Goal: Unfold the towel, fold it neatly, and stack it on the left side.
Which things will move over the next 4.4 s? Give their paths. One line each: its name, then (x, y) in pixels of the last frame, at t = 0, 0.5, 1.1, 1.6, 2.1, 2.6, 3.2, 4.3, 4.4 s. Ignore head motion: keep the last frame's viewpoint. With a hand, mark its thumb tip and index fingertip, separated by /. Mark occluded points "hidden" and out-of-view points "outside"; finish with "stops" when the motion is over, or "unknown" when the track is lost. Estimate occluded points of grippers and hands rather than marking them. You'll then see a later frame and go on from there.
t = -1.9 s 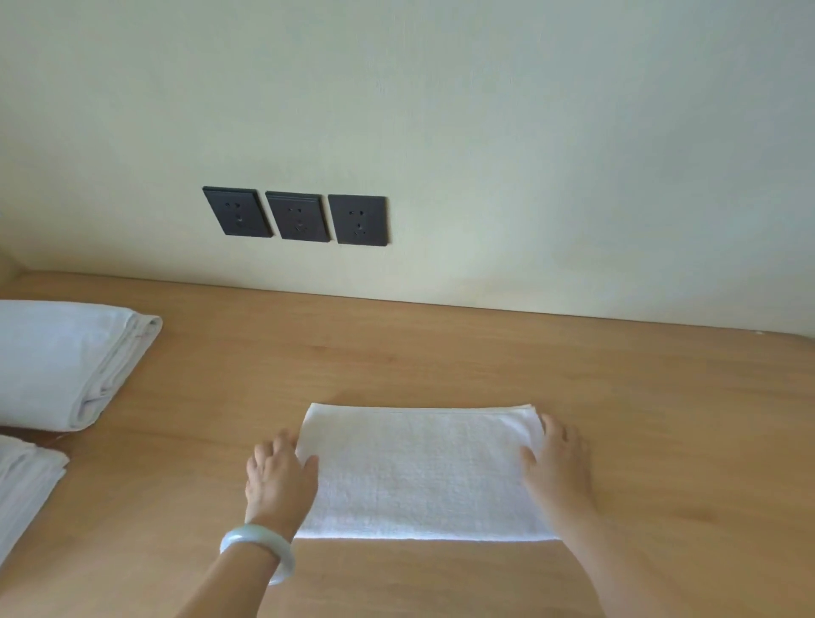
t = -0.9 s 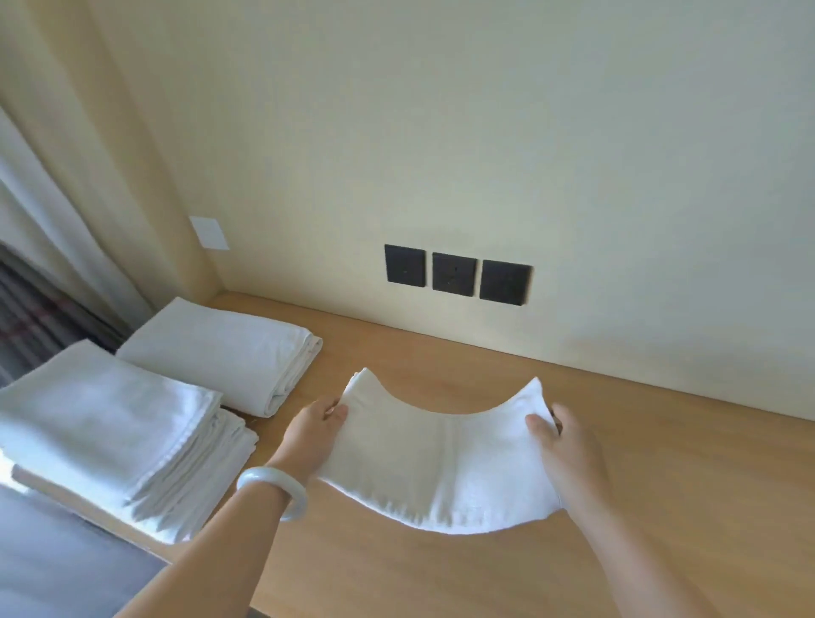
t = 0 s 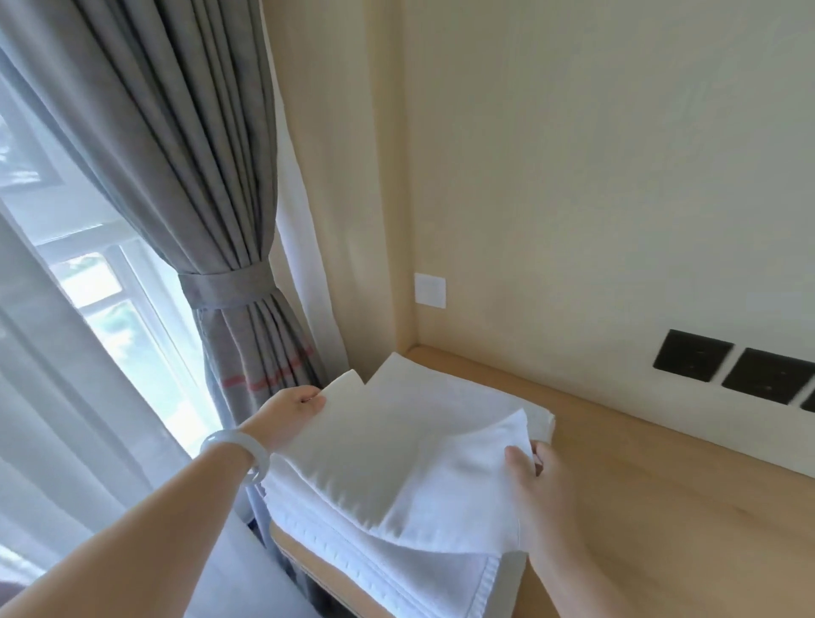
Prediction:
folded white towel: (407, 474) (376, 479) (388, 485) (384, 483) (388, 488) (389, 486) (385, 488) (381, 488) (379, 485)
stack of folded white towels: (395, 554) (395, 554) (395, 554) (395, 554) (395, 554) (395, 554) (395, 554) (393, 540) (388, 536)
left hand: (323, 398)/(326, 414) (301, 418)/(298, 432) (303, 430)/(306, 428) (295, 445)/(309, 411) (286, 453)/(310, 437) (282, 456)/(313, 434) (347, 456)/(360, 420) (295, 430)/(307, 455) (297, 432)/(308, 459)
right hand: (513, 456)/(511, 468) (462, 501)/(469, 518) (497, 515)/(494, 532) (494, 532)/(491, 548) (499, 550)/(499, 570) (503, 546)/(503, 562) (439, 495)/(486, 474) (460, 532)/(476, 565) (461, 540)/(477, 560)

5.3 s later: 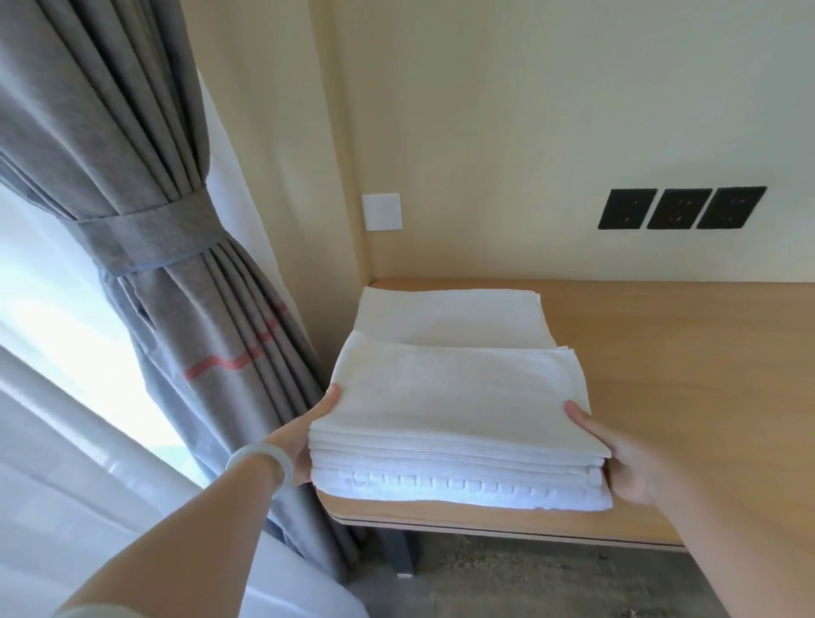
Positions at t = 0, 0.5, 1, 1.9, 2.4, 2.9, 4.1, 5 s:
folded white towel: (458, 395) (464, 304) (470, 214) (463, 266) (454, 264) stops
stack of folded white towels: (458, 451) (465, 353) (470, 259) (462, 307) (454, 306) stops

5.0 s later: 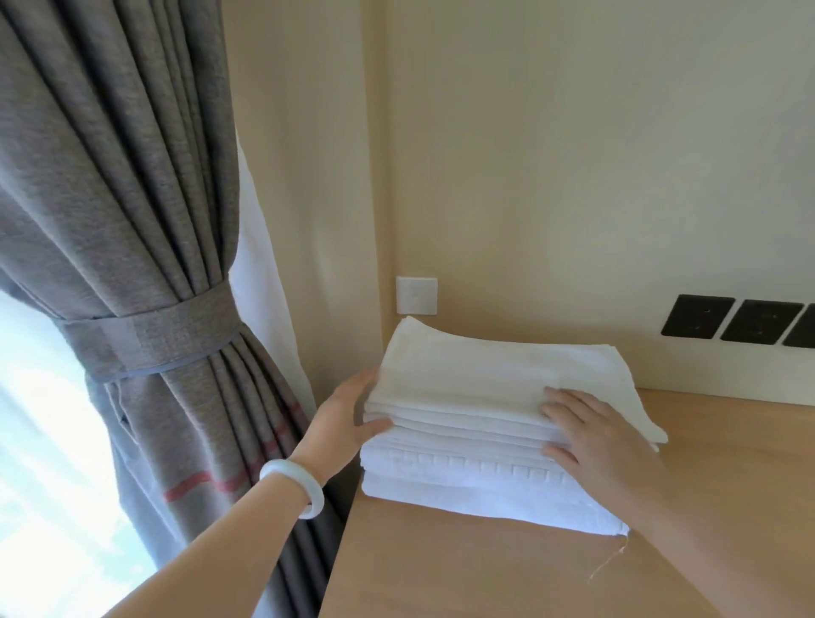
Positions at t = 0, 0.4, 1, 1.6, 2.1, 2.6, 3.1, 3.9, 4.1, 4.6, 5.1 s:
left hand: (390, 420)/(377, 370) (385, 427)/(377, 414) (366, 426)/(371, 421) (374, 437)/(369, 426) (367, 438)/(368, 429) (360, 444)/(365, 435) (349, 466)/(349, 442) (384, 397)/(373, 406) (379, 413)/(367, 416) (542, 453)/(553, 372) (553, 454)/(552, 402)
right hand: (547, 458)/(547, 416) (401, 423)/(392, 399) (374, 427)/(376, 414) (379, 395)/(382, 385) (384, 403)/(390, 377) (381, 434)/(388, 402) (371, 437)/(380, 389) (571, 441)/(548, 470) (566, 451)/(558, 476) (638, 406)/(631, 436) (621, 433)/(630, 444)

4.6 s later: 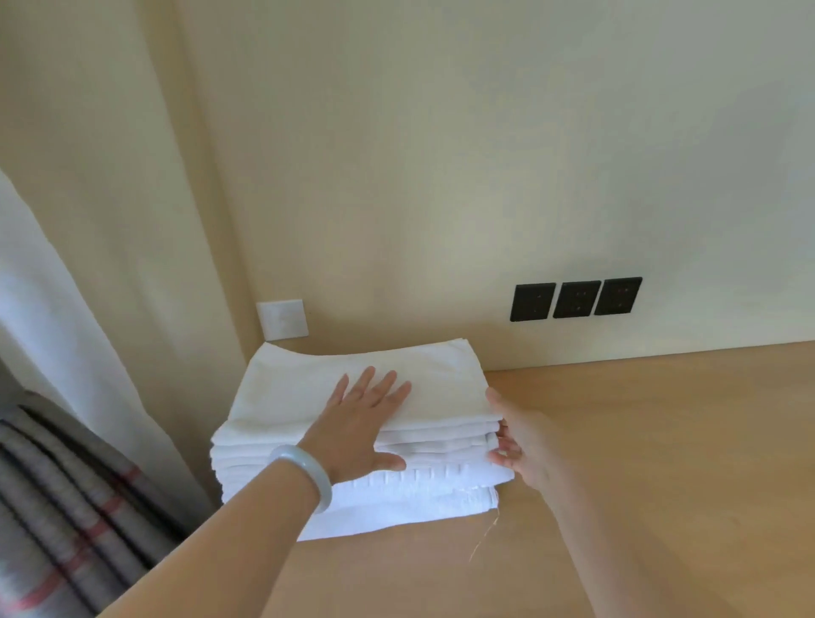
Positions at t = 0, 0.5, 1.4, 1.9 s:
left hand: (407, 456)/(409, 376) (417, 454)/(416, 403) (335, 420)/(322, 381) (329, 399)/(310, 366)
right hand: (483, 392)/(485, 419) (477, 419)/(485, 426) (471, 401)/(442, 356) (401, 392)/(412, 360)

